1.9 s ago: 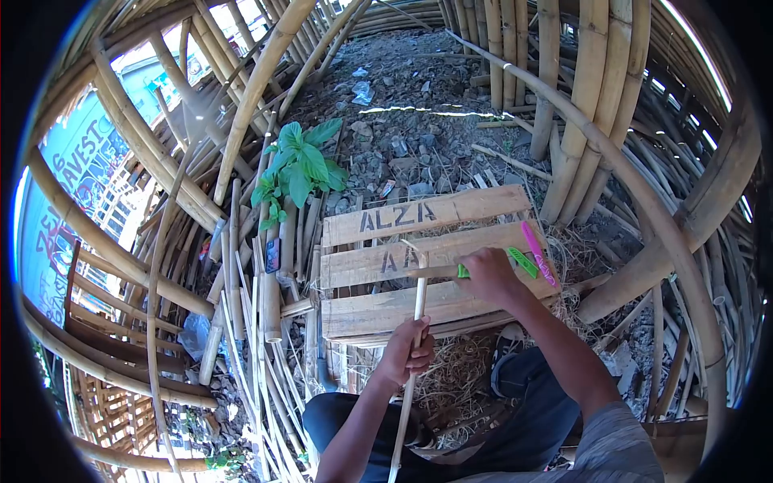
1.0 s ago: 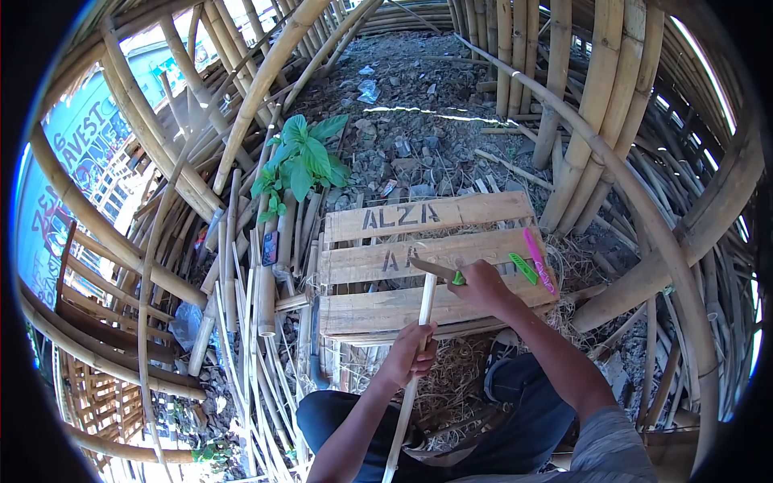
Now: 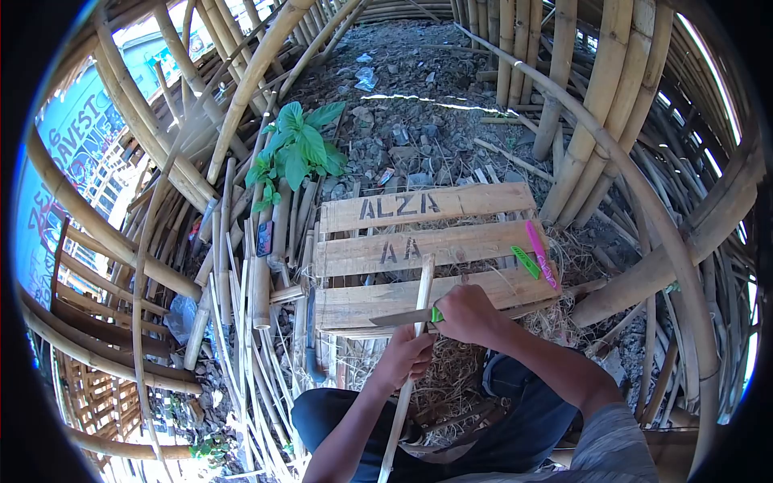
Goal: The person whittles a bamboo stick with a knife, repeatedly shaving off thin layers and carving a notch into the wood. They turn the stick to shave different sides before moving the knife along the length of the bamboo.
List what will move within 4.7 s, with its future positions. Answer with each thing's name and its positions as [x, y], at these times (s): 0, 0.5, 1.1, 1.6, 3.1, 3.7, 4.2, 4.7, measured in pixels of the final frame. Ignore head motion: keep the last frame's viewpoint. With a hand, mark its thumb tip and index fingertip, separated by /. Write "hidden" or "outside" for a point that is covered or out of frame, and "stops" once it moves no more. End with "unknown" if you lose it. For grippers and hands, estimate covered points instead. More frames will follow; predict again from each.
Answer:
knife with green handle: [426, 315] [516, 216] [439, 294] [429, 304] [431, 298] [430, 303] [453, 264] [427, 307]
right hand: [441, 319]/[448, 316] [515, 222]/[523, 230] [451, 305]/[458, 299] [442, 297]/[449, 300] [452, 288]/[460, 288] [444, 303]/[454, 301] [464, 270]/[473, 270] [443, 311]/[451, 306]

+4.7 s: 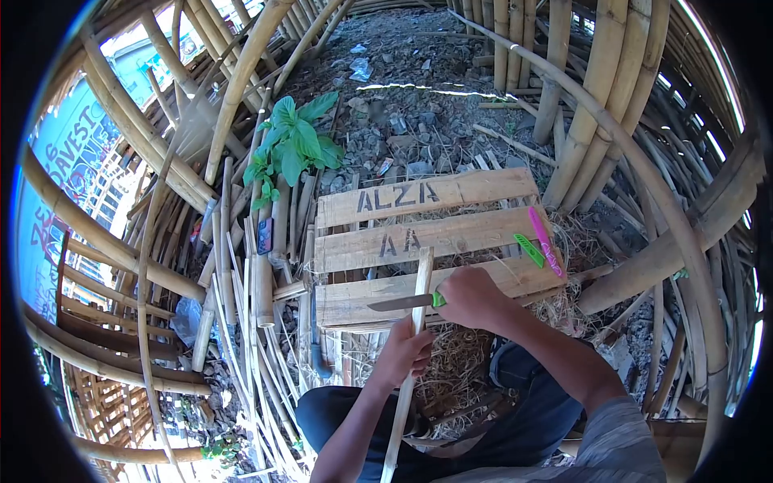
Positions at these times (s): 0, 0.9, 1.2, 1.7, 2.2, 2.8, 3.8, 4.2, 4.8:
knife with green handle: [428, 301] [439, 279] [485, 233] [433, 294] [441, 283] [428, 303] [446, 260] [434, 273] [479, 222]
right hand: [444, 304]/[452, 299] [455, 276]/[462, 277] [487, 245]/[498, 250] [447, 298]/[457, 294] [452, 288]/[465, 288] [442, 307]/[452, 303] [442, 275]/[443, 265] [437, 282]/[441, 265] [476, 237]/[482, 231]

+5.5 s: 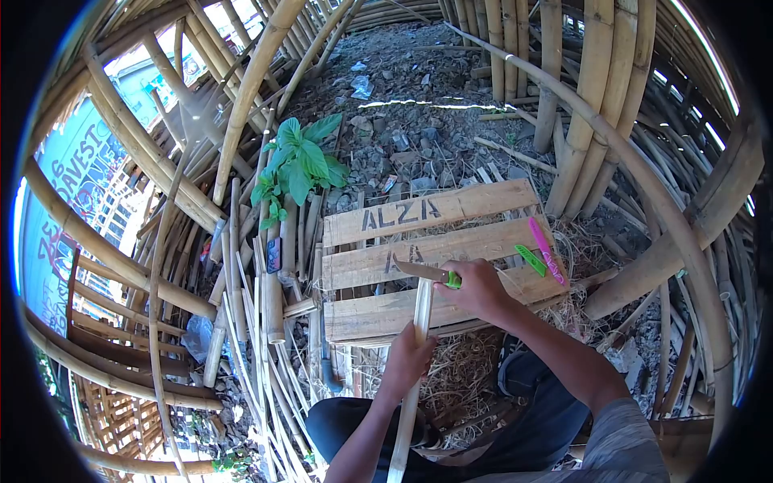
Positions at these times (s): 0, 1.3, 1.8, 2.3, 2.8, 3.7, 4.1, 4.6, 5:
knife with green handle: [443, 277] [430, 295] [450, 270] [438, 286] [433, 294] [456, 257] [452, 264] [456, 254] [460, 250]
right hand: [439, 287]/[447, 275] [437, 299]/[441, 280] [446, 281]/[451, 265] [439, 295]/[442, 281] [436, 300]/[443, 282] [450, 268]/[461, 263] [447, 273]/[454, 263] [451, 268]/[457, 257] [448, 270]/[452, 266]

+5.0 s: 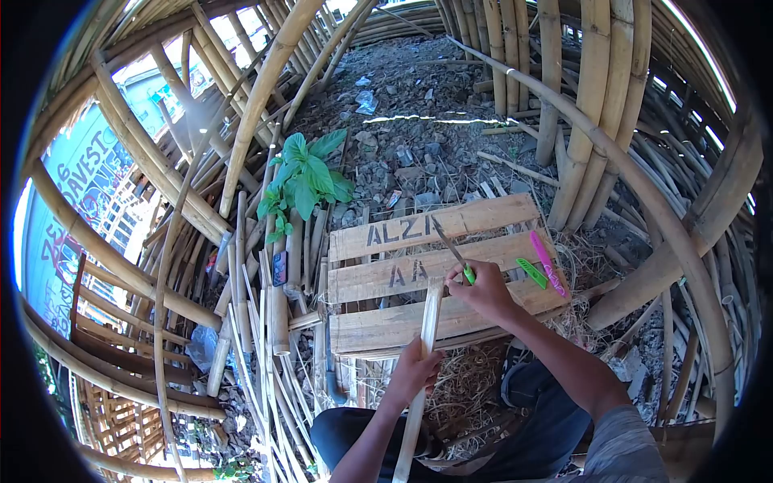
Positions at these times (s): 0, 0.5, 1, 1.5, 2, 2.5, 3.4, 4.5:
knife with green handle: [463, 264] [460, 267] [472, 252] [448, 296] [432, 322] [509, 235] [466, 268] [435, 312]
left hand: [445, 351]/[436, 355] [445, 350]/[432, 357] [441, 351]/[432, 355] [433, 351]/[420, 357] [435, 350]/[424, 354] [455, 365]/[444, 370] [438, 426]/[414, 407] [429, 321]/[436, 330]
right hand: [451, 284]/[454, 280] [451, 284]/[458, 281] [468, 265]/[477, 256] [449, 305]/[461, 302] [442, 324]/[451, 323] [509, 241]/[519, 250] [452, 288]/[449, 296] [442, 319]/[455, 316]

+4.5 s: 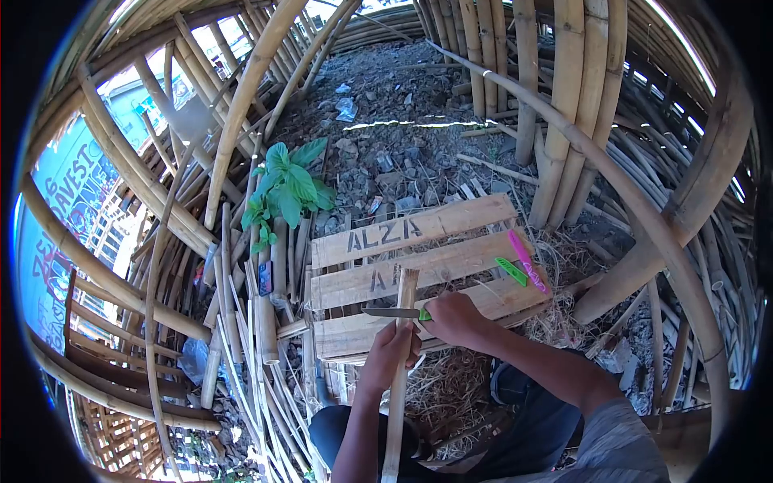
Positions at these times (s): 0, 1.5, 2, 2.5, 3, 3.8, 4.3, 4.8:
pale bamboo strip: [399, 376] [392, 374] [390, 375] [397, 376] [415, 389] [393, 382] [391, 373] [410, 386]
knife with green handle: [415, 314] [441, 283] [410, 323] [418, 307] [482, 240] [425, 285] [425, 301] [468, 228]
left hand: [409, 323]/[416, 332] [399, 325]/[408, 338] [398, 327]/[405, 341] [404, 320]/[412, 333] [426, 343]/[435, 360] [398, 324]/[409, 340] [387, 325]/[403, 344] [415, 341]/[427, 362]
right hand: [423, 321]/[435, 317] [442, 289]/[455, 290] [417, 327]/[429, 324] [426, 308]/[433, 303] [480, 247]/[490, 255] [432, 286]/[441, 287] [430, 306]/[437, 303] [471, 233]/[480, 242]

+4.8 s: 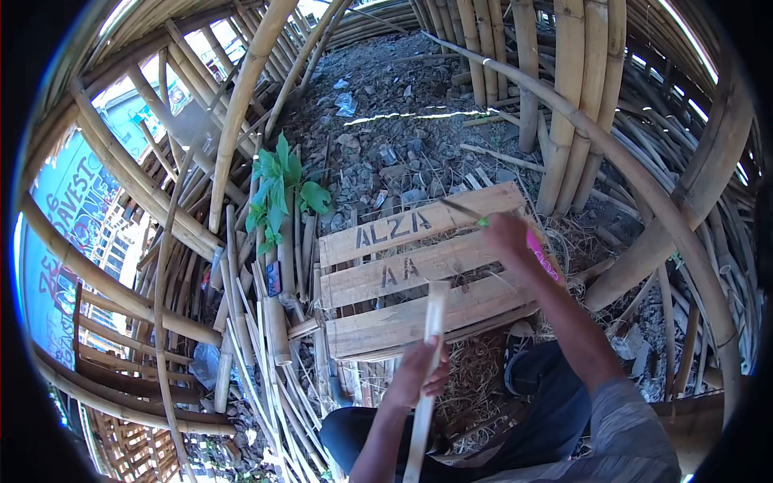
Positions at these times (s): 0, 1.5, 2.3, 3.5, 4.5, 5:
pale bamboo strip: [428, 383] [414, 374] [436, 403] [417, 382] stops
knife with green handle: [477, 219] [427, 303] [548, 185] [440, 303] [458, 265] [449, 270]
left hand: [430, 336]/[443, 358] [411, 326]/[427, 344] [446, 350]/[456, 370] [416, 329]/[431, 348] stops
right hand: [481, 223]/[490, 232] [434, 309]/[445, 305] [541, 192]/[545, 204] [441, 309]/[446, 303] [437, 283]/[438, 276] [441, 285]/[444, 282]

